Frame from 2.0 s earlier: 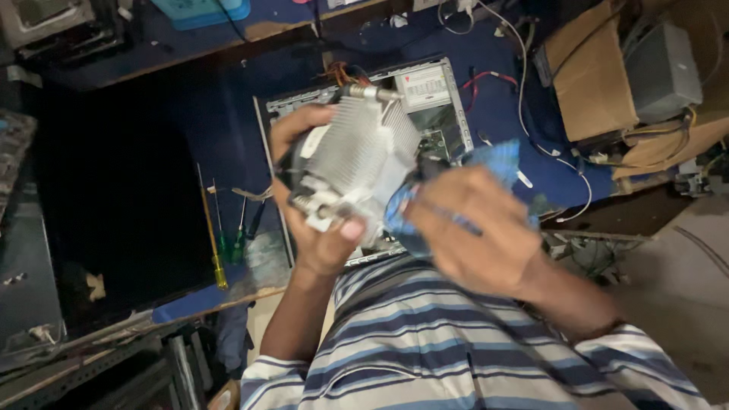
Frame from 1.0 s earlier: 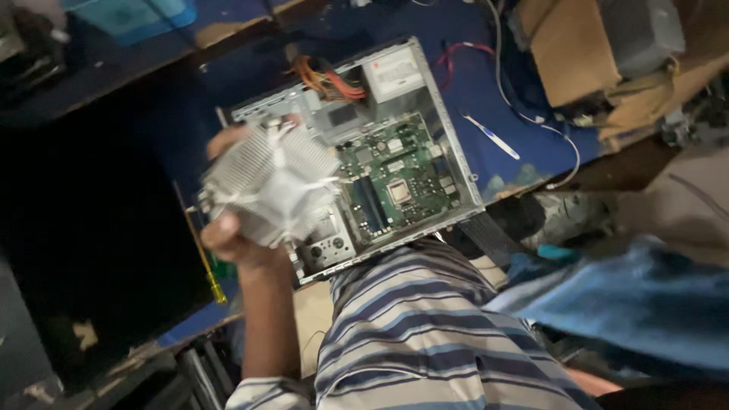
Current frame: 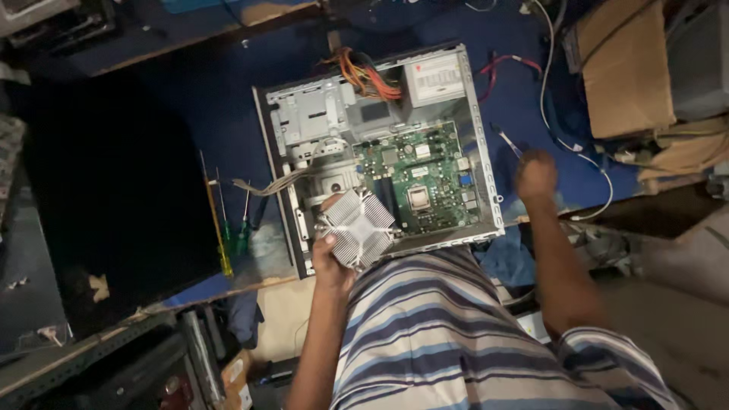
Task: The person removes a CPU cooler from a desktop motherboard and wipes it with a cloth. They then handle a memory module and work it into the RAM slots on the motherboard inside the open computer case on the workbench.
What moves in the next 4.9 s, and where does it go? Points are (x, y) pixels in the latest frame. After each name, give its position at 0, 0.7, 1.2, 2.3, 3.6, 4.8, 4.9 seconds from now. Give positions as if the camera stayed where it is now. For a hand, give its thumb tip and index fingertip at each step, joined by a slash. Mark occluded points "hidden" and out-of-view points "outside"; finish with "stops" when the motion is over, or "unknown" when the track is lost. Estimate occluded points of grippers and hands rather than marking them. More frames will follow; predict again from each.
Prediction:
CPU cooler with fan and aluminium heatsink: (359, 228) (345, 213) (358, 173) (355, 148) (332, 136) (320, 118) (326, 126)
white and blue toothbrush: (514, 149) (525, 197) (380, 245) (386, 179) (369, 201) (439, 135) (448, 134)
left hand: (334, 240)/(341, 202) (319, 228)/(329, 193) (331, 193)/(342, 127) (344, 173)/(339, 106) (308, 164)/(299, 88) (254, 127)/(288, 71) (261, 134)/(299, 78)
right hand: (512, 157)/(522, 147) (540, 219)/(539, 196) (450, 244)/(438, 227) (444, 189)/(428, 162) (422, 206)/(407, 195) (489, 181)/(465, 141) (500, 164)/(473, 131)

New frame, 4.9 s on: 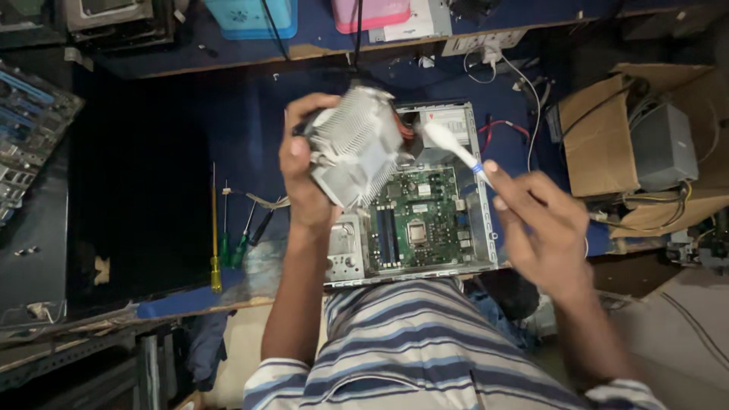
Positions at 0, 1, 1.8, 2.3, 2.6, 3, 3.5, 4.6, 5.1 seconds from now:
CPU cooler with fan and aluminium heatsink: (355, 148) (296, 166) (295, 265) (302, 267) (308, 266) (303, 266) (341, 246) (472, 194) (452, 219)
white and blue toothbrush: (469, 161) (496, 190) (524, 158) stops
left hand: (302, 143)/(336, 106) (222, 153)/(278, 125) (250, 261)/(276, 243) (257, 262)/(290, 245) (263, 257)/(294, 242) (258, 258)/(291, 242) (304, 231)/(327, 221) (417, 241)/(416, 229) (426, 243)/(418, 225)
right hand: (499, 204)/(480, 171) (515, 214)/(506, 194) (503, 211)/(496, 201) (492, 233)/(483, 226) (678, 249)/(648, 258) (562, 276)/(542, 288) (550, 247)/(556, 256) (459, 232)/(519, 178) (439, 255)/(488, 201)

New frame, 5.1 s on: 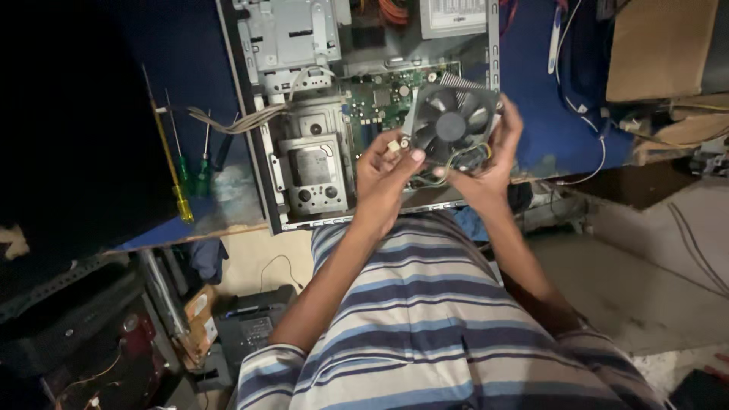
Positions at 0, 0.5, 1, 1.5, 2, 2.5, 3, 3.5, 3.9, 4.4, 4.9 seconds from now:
CPU cooler with fan and aluminium heatsink: (452, 125) (430, 136) (422, 153) (421, 154) (419, 152) (420, 152) (419, 154) (416, 152) (419, 145) (416, 150) (416, 150)
left hand: (420, 154)/(411, 131) (424, 157)/(399, 132) (437, 220)/(441, 214) (454, 236)/(452, 229) (453, 234)/(451, 226) (453, 232)/(449, 225) (452, 230)/(451, 223) (429, 161)/(427, 137) (428, 165)/(425, 115) (433, 147)/(423, 96) (193, 156)/(179, 143)
right hand: (435, 170)/(499, 101) (428, 165)/(445, 89) (446, 169)/(428, 119) (446, 175)/(428, 126) (446, 175)/(427, 126) (446, 176)/(427, 124) (445, 174)/(426, 126) (477, 132)/(486, 86) (522, 154)/(528, 134) (528, 118)/(542, 93) (556, 103)/(562, 91)

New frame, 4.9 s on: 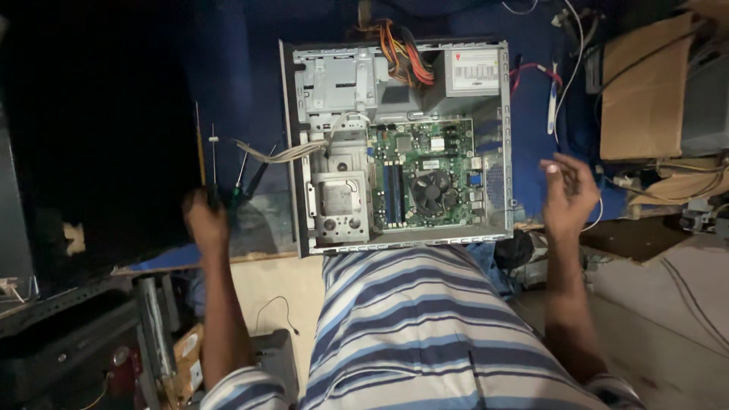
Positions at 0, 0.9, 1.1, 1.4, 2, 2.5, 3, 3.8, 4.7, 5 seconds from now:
long green-handled screwdriver: (215, 177) (235, 225) (314, 214) (417, 189) (505, 186) (486, 183) (482, 176) (480, 163) stops
left hand: (217, 189)/(206, 176) (231, 217)/(223, 218) (333, 211)/(323, 208) (398, 194)/(399, 188) (410, 206)/(426, 189) (409, 206)/(426, 188) (410, 208)/(426, 188) (408, 215)/(425, 193) stops
right hand: (554, 163)/(559, 153) (479, 195)/(478, 187) (402, 217)/(404, 179) (456, 175)/(457, 172) (520, 193)/(537, 189) (493, 189)/(506, 184) (475, 183)/(488, 174) (463, 169)/(477, 150) (466, 163)/(487, 158) (474, 171)/(476, 154)

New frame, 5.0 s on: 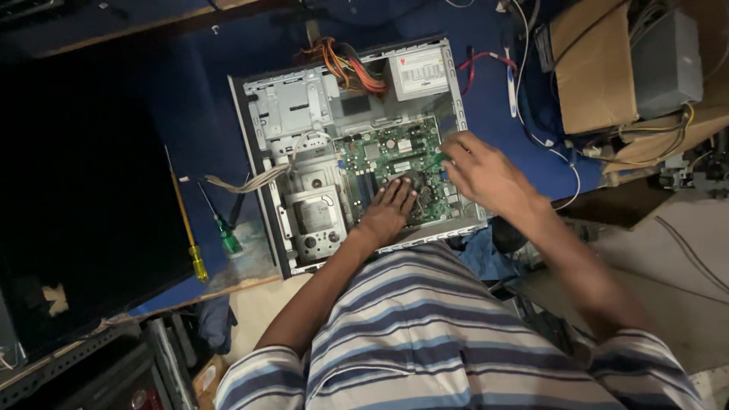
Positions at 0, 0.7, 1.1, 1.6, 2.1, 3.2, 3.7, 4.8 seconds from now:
long green-handled screwdriver: (440, 159) (444, 154) (447, 152) (446, 211) (434, 212) (412, 207) (417, 201) hidden
left hand: (400, 216)/(412, 191) (400, 210)/(414, 188) (401, 204)/(418, 181) (391, 193)/(403, 173) (398, 201)/(398, 168) (412, 215)/(413, 202) (420, 211)/(418, 201) (411, 223)/(417, 210)
right hand: (445, 166)/(444, 149) (444, 160)/(446, 145) (441, 158)/(465, 148) (470, 214)/(473, 196) (449, 220)/(450, 207) (404, 216)/(422, 199) (427, 217)/(430, 210) (412, 230)/(419, 213)

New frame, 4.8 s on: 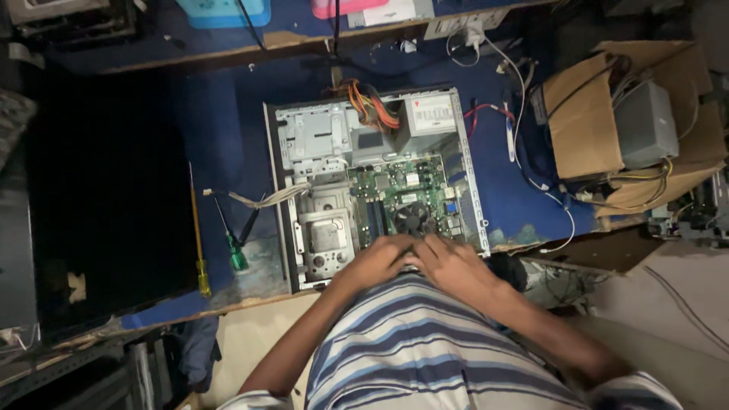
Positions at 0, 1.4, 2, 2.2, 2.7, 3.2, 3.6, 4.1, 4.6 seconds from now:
long green-handled screwdriver: hidden hidden (446, 207) (440, 205) (437, 201) (401, 210) (398, 199) hidden hidden
left hand: (413, 258)/(420, 245) (399, 248)/(408, 237) (385, 246)/(387, 223) (391, 255)/(396, 230) (394, 258)/(399, 236) (400, 223)/(397, 207) (399, 205)/(400, 186) (392, 201)/(396, 189) (399, 200)/(402, 190)
right hand: (415, 264)/(422, 248) (411, 251)/(411, 236) (453, 214)/(458, 199) (442, 205)/(448, 193) (436, 205)/(441, 190) (408, 209)/(420, 200) (411, 212)/(406, 190) (387, 196)/(403, 188) (405, 200)/(408, 188)

